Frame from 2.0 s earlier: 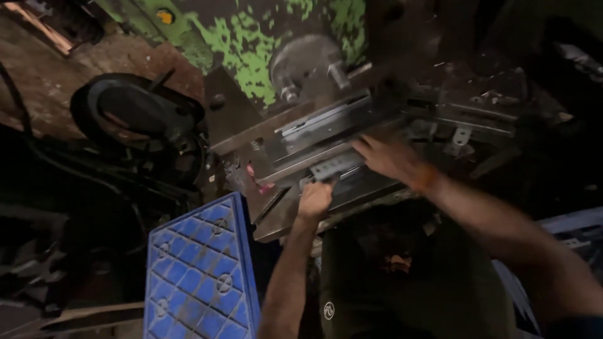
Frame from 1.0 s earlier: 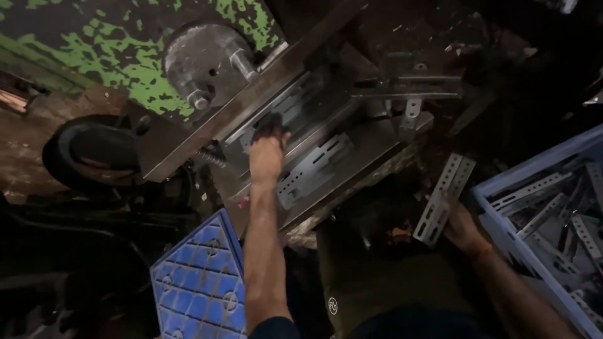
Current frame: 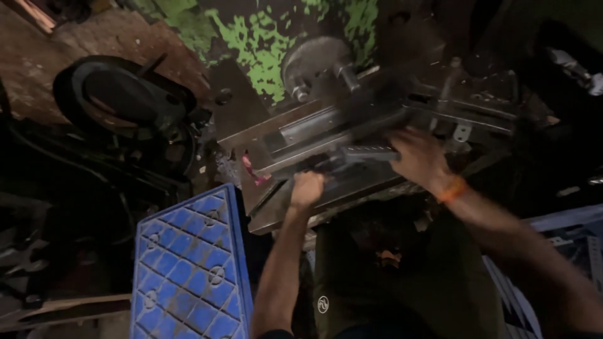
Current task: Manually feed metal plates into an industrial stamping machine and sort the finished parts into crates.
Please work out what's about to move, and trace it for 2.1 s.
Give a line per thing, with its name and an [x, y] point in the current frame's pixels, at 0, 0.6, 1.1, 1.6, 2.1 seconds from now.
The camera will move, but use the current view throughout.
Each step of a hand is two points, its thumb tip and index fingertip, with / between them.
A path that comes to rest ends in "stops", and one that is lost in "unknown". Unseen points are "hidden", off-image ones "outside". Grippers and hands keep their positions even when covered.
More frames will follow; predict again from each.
bunch of bent metal brackets: [369, 153] [355, 161] [452, 245] [455, 209] [359, 154]
slotted metal plate: [328, 166] [325, 149] [335, 105] [324, 110] [324, 110]
left hand: [320, 178]/[320, 178] [313, 173]/[315, 161] [340, 129]/[338, 117] [340, 163]/[334, 154] [343, 168]/[337, 161]
right hand: [390, 151]/[388, 135] [373, 173]/[372, 147] [455, 243]/[442, 238] [432, 222]/[441, 217] [379, 156]/[379, 139]

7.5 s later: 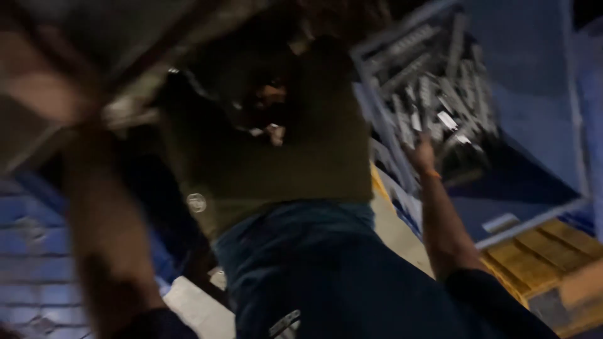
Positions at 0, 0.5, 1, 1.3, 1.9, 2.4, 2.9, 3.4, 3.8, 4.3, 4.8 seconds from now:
slotted metal plate: hidden [112, 17] outside outside hidden hidden outside [370, 94] [366, 111] [301, 42] outside
slotted metal plate: hidden hidden hidden hidden [149, 8] [161, 24] [129, 49] outside outside outside outside
slotted metal plate: hidden hidden hidden hidden hidden hidden hidden hidden [143, 24] [142, 25] [70, 64]
left hand: [71, 66]/[25, 64] [119, 73]/[108, 37] outside outside [151, 67]/[112, 31] [119, 66]/[122, 75] [121, 79]/[124, 64] outside [139, 39]/[108, 1] [103, 68]/[98, 31] [111, 76]/[118, 88]
right hand: [400, 153]/[412, 139] [383, 103]/[400, 81] [308, 130]/[312, 101] [306, 133]/[312, 102] [305, 125]/[310, 96] [268, 83]/[266, 40] outside [370, 82]/[360, 80] [354, 95]/[346, 90] [302, 62]/[314, 42] outside

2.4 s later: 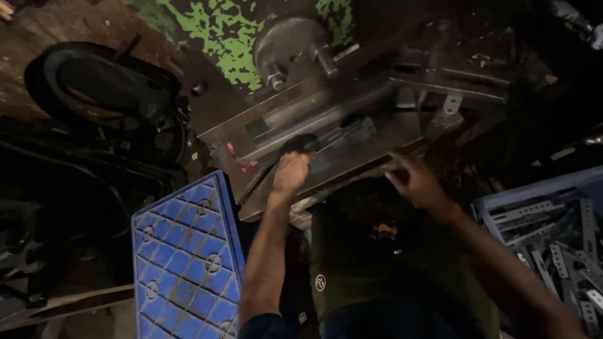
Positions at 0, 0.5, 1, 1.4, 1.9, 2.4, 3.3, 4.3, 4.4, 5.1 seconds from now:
slotted metal plate: [300, 110] [293, 111] [462, 189] [459, 205] [418, 149] [283, 131] hidden hidden hidden hidden
slotted metal plate: [332, 141] [314, 151] [294, 86] [295, 97] [295, 97] [292, 91] hidden hidden hidden hidden
slotted metal plate: hidden hidden hidden [329, 140] [323, 141] [305, 151] [306, 79] [262, 100] [262, 100] hidden
bunch of bent metal brackets: hidden hidden hidden hidden hidden hidden [439, 198] [332, 138] [302, 135] [443, 170]
slotted metal plate: hidden hidden hidden hidden hidden hidden [325, 144] [302, 154] [296, 150] [284, 90]
left hand: [303, 159]/[303, 164] [304, 165]/[307, 158] [289, 106]/[292, 102] [324, 146]/[318, 130] [293, 160]/[298, 143] [305, 161]/[305, 167] [309, 120]/[304, 106] [298, 166]/[298, 164] [299, 162]/[298, 164] [278, 110]/[279, 101]
right hand: [387, 176]/[390, 152] [305, 124]/[313, 107] [463, 187]/[454, 186] [449, 199]/[442, 195] [411, 166]/[420, 156] [307, 113]/[294, 97] [440, 194]/[427, 192] [355, 135]/[350, 120] [331, 127]/[324, 114] [437, 181]/[431, 166]

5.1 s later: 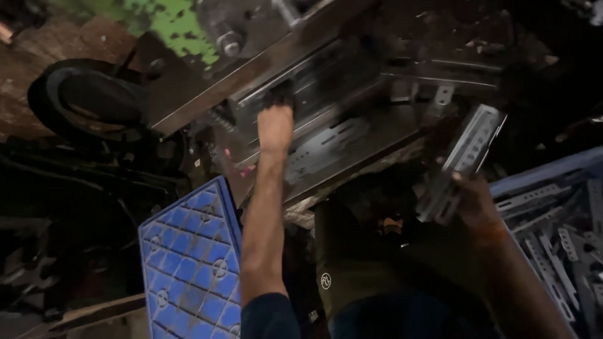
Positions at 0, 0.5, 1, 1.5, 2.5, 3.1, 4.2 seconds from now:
bunch of bent metal brackets: [460, 165] [433, 201] [428, 157] [297, 138] [451, 181] [383, 168] [397, 165]
slotted metal plate: [322, 146] [322, 146] [324, 146] [304, 159] [291, 98] [291, 98] hidden
left hand: [286, 113]/[287, 104] [321, 157]/[312, 140] [295, 167]/[296, 163] [308, 166]/[308, 171] [317, 130]/[313, 123] [320, 160]/[310, 150] [305, 155]/[300, 162]
right hand: [454, 176]/[447, 161] [427, 198]/[423, 191] [412, 174]/[425, 163] [321, 133]/[315, 119] [459, 205]/[463, 178] [401, 183]/[403, 165] [407, 187]/[412, 166]

